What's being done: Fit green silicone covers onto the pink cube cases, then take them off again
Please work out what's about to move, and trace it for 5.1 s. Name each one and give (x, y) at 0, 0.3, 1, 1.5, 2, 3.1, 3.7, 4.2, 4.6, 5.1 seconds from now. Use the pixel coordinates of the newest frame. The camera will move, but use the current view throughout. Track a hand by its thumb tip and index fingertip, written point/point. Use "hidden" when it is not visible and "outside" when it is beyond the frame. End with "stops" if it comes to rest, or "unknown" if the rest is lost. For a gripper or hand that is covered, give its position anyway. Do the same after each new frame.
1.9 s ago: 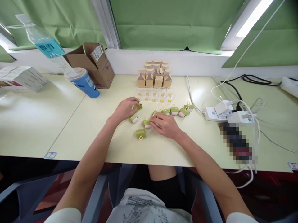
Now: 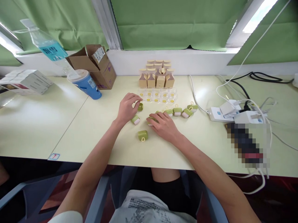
green silicone cover: (150, 120) (150, 116) (155, 109) (155, 112) (154, 111) (148, 96) (148, 106) stops
pink cube case: hidden hidden (155, 114) (155, 117) (157, 114) (176, 125) stops
left hand: (139, 101)/(143, 102) (146, 109)/(151, 111) (149, 114)/(155, 108) (151, 116)/(155, 110) (153, 114)/(156, 107) (146, 99)/(145, 94) (138, 109)/(138, 102) (138, 101)/(135, 99) (142, 94)/(141, 87) (142, 99)/(143, 92)
right hand: (152, 122)/(147, 120) (153, 121)/(149, 117) (156, 112)/(155, 107) (154, 116)/(150, 111) (153, 116)/(153, 108) (154, 100)/(152, 90) (151, 110)/(147, 105) (170, 94)/(169, 88) (174, 95)/(171, 93) (171, 93)/(168, 86)

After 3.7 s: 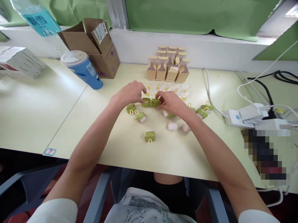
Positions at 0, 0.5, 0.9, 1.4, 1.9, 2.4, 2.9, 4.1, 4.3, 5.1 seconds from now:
green silicone cover: (169, 115) (169, 115) (169, 115) (169, 115) (169, 113) (169, 111) (174, 86) (171, 87) (171, 83) (173, 93)
pink cube case: (165, 113) (165, 113) (165, 113) (165, 113) (165, 113) (165, 113) (168, 83) (166, 88) (164, 84) (160, 122)
left hand: (143, 104)/(144, 96) (145, 95)/(142, 92) (149, 87)/(149, 79) (150, 94)/(151, 85) (142, 102)/(144, 100) (152, 100)/(154, 95) (171, 87)/(172, 82) (175, 94)/(171, 83) (170, 87)/(167, 81) (154, 120)/(157, 123)
right hand: (159, 107)/(155, 101) (183, 90)/(182, 83) (186, 91)/(183, 89) (185, 88)/(182, 80) (160, 102)/(154, 100) (170, 112)/(164, 109) (169, 82)/(171, 78) unknown

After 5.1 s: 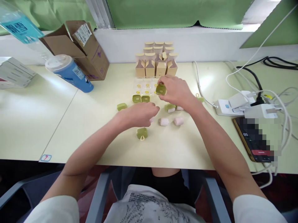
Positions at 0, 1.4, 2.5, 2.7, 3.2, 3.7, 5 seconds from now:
green silicone cover: (161, 90) (155, 98) stops
green silicone cover: (132, 115) (132, 115) (132, 115) (132, 115) (131, 116) (147, 78) (148, 82)
pink cube case: (135, 118) (135, 118) (135, 118) (135, 118) (141, 104) (151, 82) (154, 83)
left hand: (145, 117)/(148, 120) (144, 96)/(146, 96) (137, 98)/(138, 93) (136, 99)/(137, 95) (135, 85)/(136, 86) (147, 80)/(152, 75) unknown
right hand: (162, 95)/(157, 86) (159, 94)/(154, 93) (158, 95)/(155, 96) (158, 95)/(156, 97) (132, 118)/(130, 112) (143, 80)/(146, 73) (150, 87)/(146, 79)

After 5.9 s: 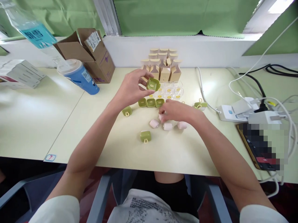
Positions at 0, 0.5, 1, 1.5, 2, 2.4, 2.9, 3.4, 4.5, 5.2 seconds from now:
green silicone cover: (153, 84) (174, 93) (170, 99) (171, 99) (170, 101) stops
green silicone cover: (174, 111) (174, 111) (174, 111) (174, 111) (179, 115) (179, 114) (179, 114) (179, 113) (172, 110) (175, 110)
left hand: (153, 92)/(154, 81) (161, 95)/(163, 88) (145, 103)/(144, 100) (148, 97)/(149, 97) (174, 127)/(175, 125) (174, 128)/(177, 126) (174, 127)/(177, 125) (174, 127)/(176, 125) (165, 114)/(174, 112) (170, 111)/(178, 109)
right hand: (165, 117)/(167, 119) (175, 91)/(172, 94) (178, 95)/(172, 95) (180, 97)/(172, 94) (178, 98)/(172, 96) (177, 99)/(171, 96) (176, 100)/(171, 100) (175, 99)/(171, 99) (188, 91)/(185, 93) (186, 88)/(186, 92)

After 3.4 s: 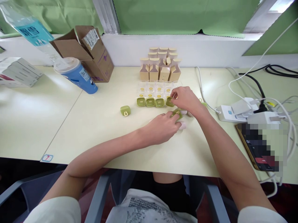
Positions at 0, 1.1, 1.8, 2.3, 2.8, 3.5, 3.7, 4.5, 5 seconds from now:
green silicone cover: (177, 113) (171, 110) (174, 110) (163, 119) (163, 121) (164, 125) (164, 126) (151, 104) (153, 106)
pink cube case: hidden (173, 114) (170, 116) (167, 118) (170, 127) (168, 124) (168, 123) (178, 114) (172, 119)
left hand: (172, 127)/(175, 125) (164, 114)/(172, 112) (169, 111)/(176, 110) (161, 125)/(167, 124) (165, 127)/(162, 131) (165, 128)/(161, 136) (164, 125)/(167, 125) (157, 112)/(153, 99) (156, 112)/(153, 100)
right hand: (174, 99)/(170, 99) (187, 91)/(184, 93) (185, 88)/(185, 91) (166, 122)/(160, 115) (166, 127)/(158, 125) (166, 130)/(155, 124) (169, 126)/(161, 116) (178, 116)/(173, 109) (173, 120)/(167, 115)

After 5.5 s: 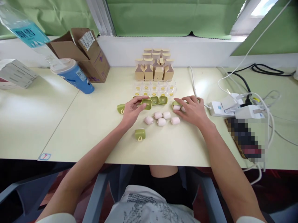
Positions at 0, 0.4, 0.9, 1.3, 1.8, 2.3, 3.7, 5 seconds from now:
green silicone cover: (146, 104) (146, 102) (144, 103) (148, 104) (174, 98) (172, 99) (171, 97) hidden
green silicone cover: (121, 108) (121, 108) (121, 108) (121, 108) (121, 108) (121, 108) (121, 98) (155, 82)
pink cube case: hidden hidden hidden hidden hidden hidden (117, 94) (150, 82)
pink case in green cover: (176, 106) (180, 110) (179, 112) stops
pink case in green cover: (184, 109) (187, 114) stops
left hand: (148, 103)/(148, 97) (143, 100)/(147, 94) (142, 99)/(144, 91) (142, 104)/(148, 90) (136, 101)/(143, 101) (138, 102)/(144, 102) (129, 105)/(125, 95) (159, 80)/(144, 78)
right hand: (175, 109)/(175, 100) (177, 113)/(180, 106) (185, 101)/(181, 97) (149, 105)/(145, 102) (182, 100)/(177, 97) (174, 99)/(175, 93) (154, 79)/(158, 82) (156, 89)/(148, 80)

